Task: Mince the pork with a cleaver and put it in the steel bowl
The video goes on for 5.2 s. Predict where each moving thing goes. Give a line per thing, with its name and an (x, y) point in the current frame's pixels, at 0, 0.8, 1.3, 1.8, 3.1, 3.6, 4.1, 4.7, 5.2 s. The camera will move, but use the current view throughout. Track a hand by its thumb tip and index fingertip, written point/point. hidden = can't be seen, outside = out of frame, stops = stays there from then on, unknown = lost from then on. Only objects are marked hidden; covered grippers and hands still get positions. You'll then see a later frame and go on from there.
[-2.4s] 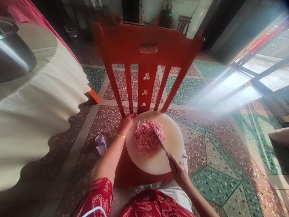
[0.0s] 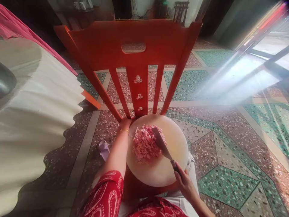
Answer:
steel cleaver: (163, 146) (166, 143) (170, 136) (157, 155) (149, 146) (151, 153) (153, 147) (155, 147) (159, 147)
left hand: (133, 119)/(130, 121) (140, 125)/(143, 124) (130, 151)/(133, 147) (133, 161)/(135, 156) (134, 154)/(136, 151) stops
right hand: (175, 172)/(173, 161) (181, 170)/(176, 161) (181, 151)/(177, 149) (174, 177)/(169, 162) (162, 162)/(158, 149) (162, 166)/(158, 153) (166, 166)/(162, 152) (166, 163)/(163, 150) (171, 164)/(167, 151)

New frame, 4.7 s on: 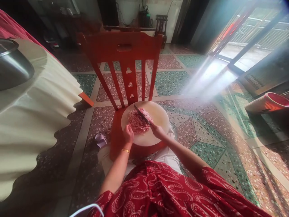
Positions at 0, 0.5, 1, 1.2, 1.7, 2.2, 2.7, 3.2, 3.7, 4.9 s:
steel cleaver: (143, 116) (146, 116) (148, 108) (148, 115) (149, 117) (145, 112) (143, 103) (158, 115) (154, 115) (141, 119)
right hand: (151, 124)/(148, 118) (154, 124)/(151, 118) (157, 119)/(155, 114) (156, 122)/(153, 117) (156, 123)/(153, 119) (154, 124)/(152, 117) (156, 124)/(153, 116) (166, 129)/(163, 127) (157, 128)/(153, 129) (150, 125)/(147, 120)

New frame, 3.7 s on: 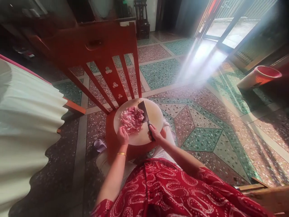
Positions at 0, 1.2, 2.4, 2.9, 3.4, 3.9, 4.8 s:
steel cleaver: (144, 113) (131, 120) (132, 120) (134, 114) (131, 104) (131, 97) (138, 113)
right hand: (149, 126)/(146, 127) (141, 124)/(138, 119) (141, 123)/(138, 118) (146, 120)/(144, 116) (147, 119)/(144, 113) (146, 115)/(144, 109) (147, 116)/(145, 112)

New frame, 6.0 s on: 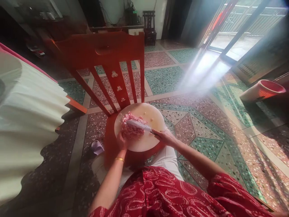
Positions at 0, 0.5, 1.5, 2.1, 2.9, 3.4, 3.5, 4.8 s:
steel cleaver: (140, 125) (135, 121) (131, 117) (133, 112) (129, 109) (135, 129) (135, 129) (144, 119)
right hand: (155, 136)/(152, 130) (145, 131)/(142, 123) (145, 132)/(142, 123) (147, 132)/(144, 123) (145, 135)/(142, 126) (146, 139)/(143, 131) (146, 139)/(143, 131) (147, 133)/(148, 127)

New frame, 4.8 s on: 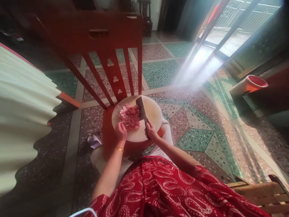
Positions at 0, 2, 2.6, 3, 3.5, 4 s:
steel cleaver: (142, 110) (136, 115) (134, 116) (135, 116) (137, 115) (135, 95)
left hand: (121, 124)/(123, 123) (105, 94)/(103, 93) (120, 110)/(123, 107) (117, 103)/(118, 103) (117, 106)/(118, 106) (127, 117)/(129, 113)
right hand: (145, 123)/(145, 119) (147, 126)/(145, 122) (144, 128)/(142, 124) (145, 128)/(142, 125) (146, 127)/(143, 125) (148, 117)/(147, 108)

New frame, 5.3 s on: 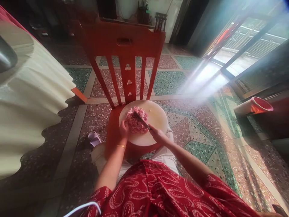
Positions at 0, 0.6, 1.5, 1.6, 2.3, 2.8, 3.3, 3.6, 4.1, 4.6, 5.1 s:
steel cleaver: (141, 121) (142, 92) (144, 94) (146, 114) (149, 97) (150, 116) (150, 101) (152, 89) (148, 114) (148, 113) (146, 102)
right hand: (150, 129)/(147, 123) (151, 116)/(150, 109) (154, 118)/(152, 112) (152, 121)/(150, 119) (158, 117)/(156, 118) (156, 122)/(155, 124) (163, 115)/(161, 111) (162, 115)/(161, 107) (157, 121)/(155, 114) (157, 122)/(155, 114) (158, 118)/(156, 110)

